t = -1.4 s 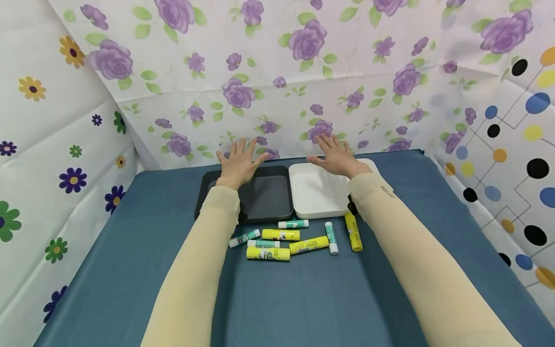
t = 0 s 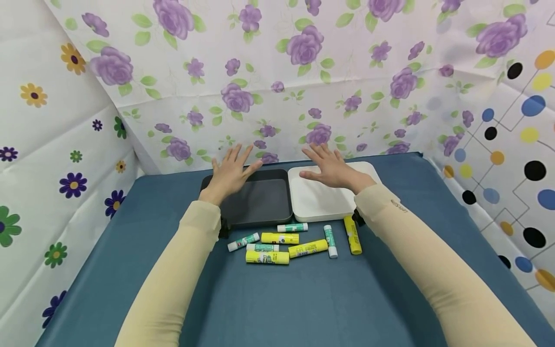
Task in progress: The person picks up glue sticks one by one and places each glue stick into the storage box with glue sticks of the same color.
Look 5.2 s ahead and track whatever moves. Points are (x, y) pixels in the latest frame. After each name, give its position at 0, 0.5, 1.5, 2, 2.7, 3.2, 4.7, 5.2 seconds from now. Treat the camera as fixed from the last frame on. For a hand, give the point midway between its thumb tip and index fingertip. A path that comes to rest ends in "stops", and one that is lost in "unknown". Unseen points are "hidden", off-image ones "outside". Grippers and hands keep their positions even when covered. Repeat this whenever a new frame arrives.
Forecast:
left hand: (254, 154) (245, 159) (231, 166) (223, 169) (213, 173) (204, 178) (201, 191) unknown
right hand: (298, 161) (298, 167) (290, 180) (288, 189) (281, 207) (279, 221) (265, 251) (263, 253)

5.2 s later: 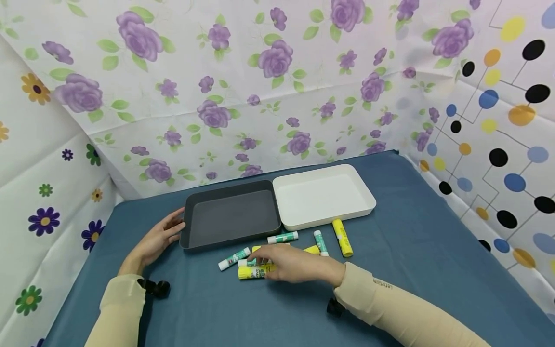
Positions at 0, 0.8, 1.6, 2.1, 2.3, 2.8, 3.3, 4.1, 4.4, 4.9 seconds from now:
yellow glue stick: (259, 272) (259, 274) (257, 277) (255, 281) (256, 281) (263, 257) (283, 220) (304, 191) (305, 187) (306, 183)
right hand: (253, 266) (254, 271) (251, 277) (249, 279) (249, 279) (257, 256) (276, 218) (295, 189) (296, 187) (297, 183)

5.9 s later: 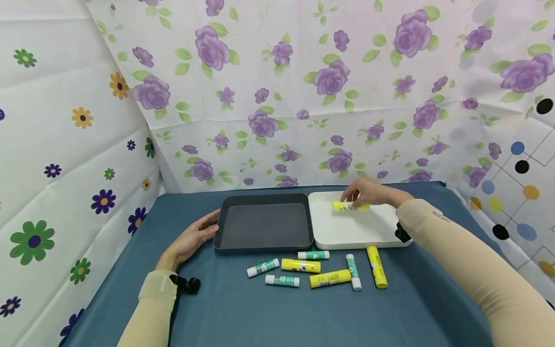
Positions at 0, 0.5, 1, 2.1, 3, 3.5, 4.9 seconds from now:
right hand: (341, 204) (341, 204) (343, 200) (345, 193) (349, 200) (347, 215) (301, 258)

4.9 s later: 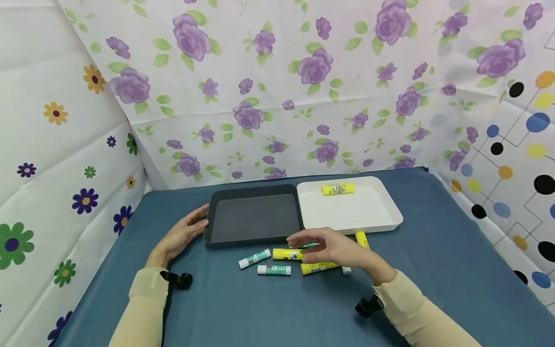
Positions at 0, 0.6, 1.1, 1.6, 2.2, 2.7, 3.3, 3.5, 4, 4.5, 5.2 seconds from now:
green and white glue stick: (274, 270) (274, 270) (274, 270) (274, 270) (275, 275) (275, 278) (273, 266) (273, 263) (276, 250) (279, 216) (271, 191)
right hand: (291, 247) (273, 259) (269, 266) (270, 268) (272, 270) (273, 274) (271, 263) (272, 259) (275, 247) (279, 214) (270, 190)

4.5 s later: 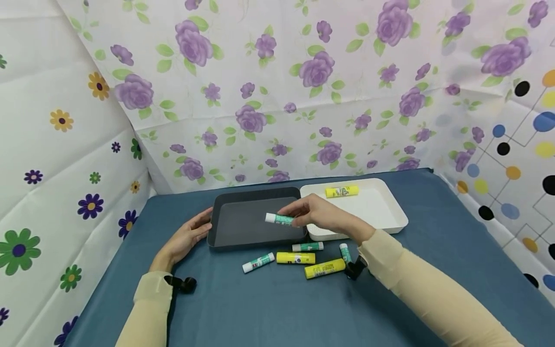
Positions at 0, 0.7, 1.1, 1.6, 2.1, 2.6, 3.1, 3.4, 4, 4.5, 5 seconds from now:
green and white glue stick: (282, 220) (273, 194) (272, 193) (267, 192) (262, 194) (261, 198) (263, 199) (263, 200) (261, 209) stops
right hand: (282, 217) (273, 193) (272, 193) (266, 190) (261, 193) (259, 198) (260, 199) (260, 200) (260, 198) (266, 199) (269, 197)

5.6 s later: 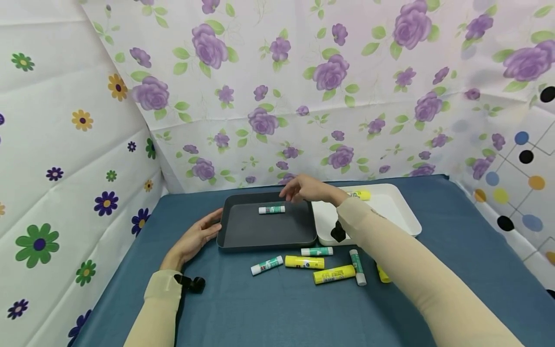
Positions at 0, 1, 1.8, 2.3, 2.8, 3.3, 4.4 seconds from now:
right hand: (284, 197) (302, 210) (325, 224) (334, 238) (334, 253) (332, 265) (328, 270)

